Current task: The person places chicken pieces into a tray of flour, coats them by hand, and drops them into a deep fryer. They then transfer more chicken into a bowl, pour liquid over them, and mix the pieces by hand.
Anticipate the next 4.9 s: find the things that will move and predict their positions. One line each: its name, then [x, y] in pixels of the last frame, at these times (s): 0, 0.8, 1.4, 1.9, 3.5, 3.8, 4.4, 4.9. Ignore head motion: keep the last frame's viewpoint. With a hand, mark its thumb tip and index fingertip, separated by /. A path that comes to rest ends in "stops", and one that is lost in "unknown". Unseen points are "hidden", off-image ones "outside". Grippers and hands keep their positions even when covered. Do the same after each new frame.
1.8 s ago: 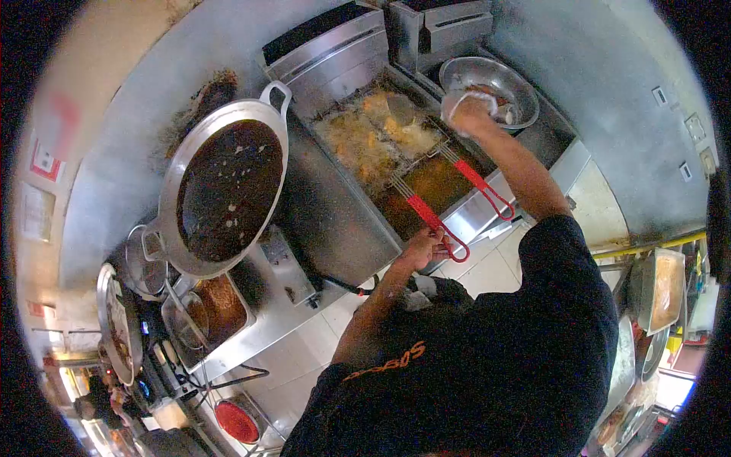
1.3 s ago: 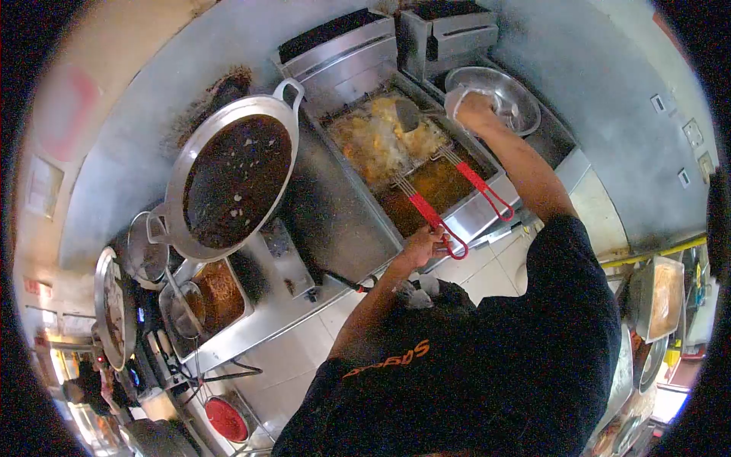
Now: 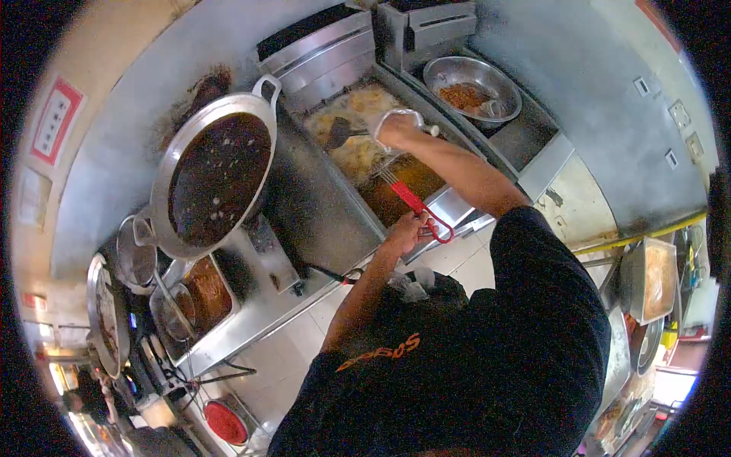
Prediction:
long metal spatula: [365, 133] [408, 124] [367, 132] [225, 211] hidden hidden hidden hidden
steel mixing bowl of floured chicken: hidden hidden hidden hidden [626, 419] [626, 419] [627, 419] [634, 388]
heap of floured chicken pieces: hidden hidden hidden hidden [626, 421] [626, 421] [627, 420] [635, 389]
left hand: [426, 212]/[428, 216] [416, 238]/[420, 235] [314, 292]/[325, 285] [301, 326]/[314, 322] outside [568, 442]/[565, 441] [632, 410]/[627, 406] [622, 396]/[626, 388]
right hand: [379, 132]/[381, 128] [450, 148]/[450, 143] [418, 148]/[402, 153] [268, 229]/[270, 222] outside outside [612, 433]/[608, 433] [641, 408]/[637, 406]

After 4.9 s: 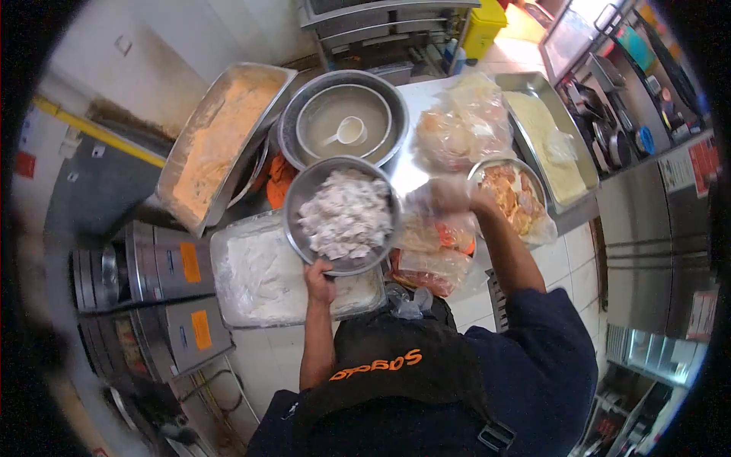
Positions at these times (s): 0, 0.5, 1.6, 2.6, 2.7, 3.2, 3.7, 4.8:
steel mixing bowl of floured chicken: [342, 216] [311, 221] [324, 191] [323, 194] [322, 194] [323, 193] [323, 198] [431, 233]
white plastic measuring scoop: [348, 131] [348, 131] [341, 115] [295, 121] [297, 130] [335, 110] [360, 129] [363, 133]
heap of floured chicken pieces: [345, 215] [315, 220] [327, 192] [324, 196] [325, 196] [324, 195] [325, 199] [422, 232]
left hand: [326, 263]/[322, 244] [311, 265]/[299, 248] [315, 229]/[313, 214] [318, 232]/[316, 215] [318, 232]/[315, 216] [317, 233]/[315, 217] [312, 239]/[309, 220] [398, 267]/[398, 242]
right hand: [413, 199]/[415, 197] [361, 118]/[361, 116] [362, 117]/[361, 120] [323, 125]/[330, 114] [327, 136]/[331, 128] [348, 113]/[355, 111] [362, 120]/[375, 118] [431, 255]/[414, 208]

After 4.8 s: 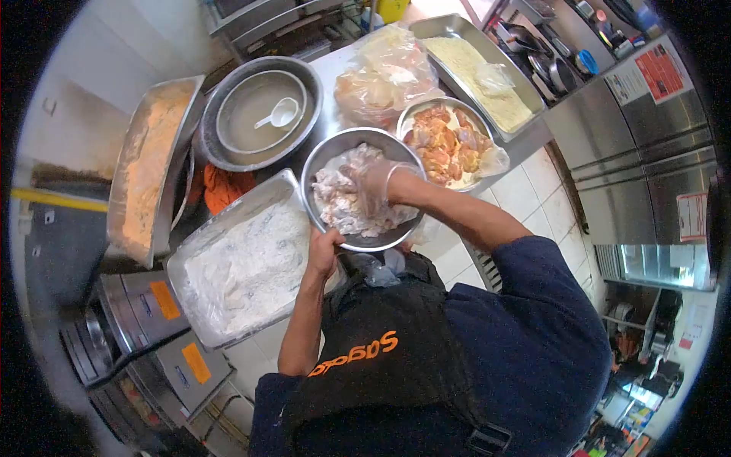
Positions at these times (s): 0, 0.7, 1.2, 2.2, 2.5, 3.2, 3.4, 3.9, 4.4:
left hand: [340, 235]/[334, 210] [337, 235]/[328, 204] [334, 236]/[326, 206] [334, 233]/[315, 201] [332, 232]/[310, 197] [332, 235]/[317, 199] [331, 235]/[315, 201] stops
right hand: [371, 213]/[340, 169] [368, 220]/[334, 179] [377, 185]/[366, 173] [381, 192]/[345, 172] [372, 183]/[355, 170] [350, 186]/[343, 176] [362, 186]/[350, 168] [341, 211]/[333, 192] [384, 205]/[342, 184]

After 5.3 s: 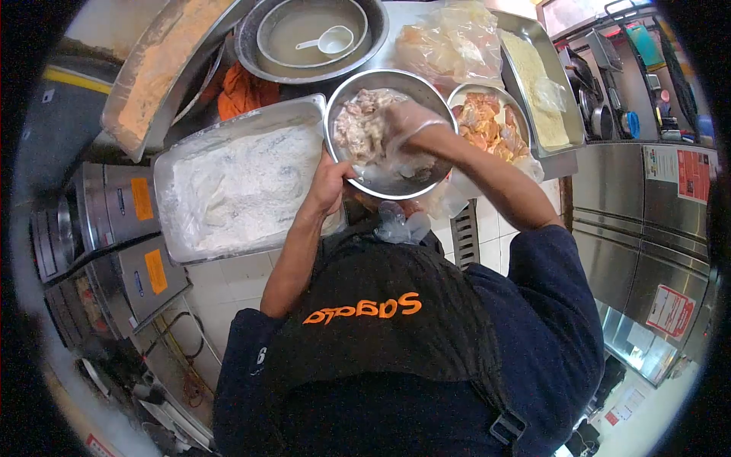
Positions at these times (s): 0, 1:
right hand: [392, 141]/[389, 125] [404, 142]/[387, 100]

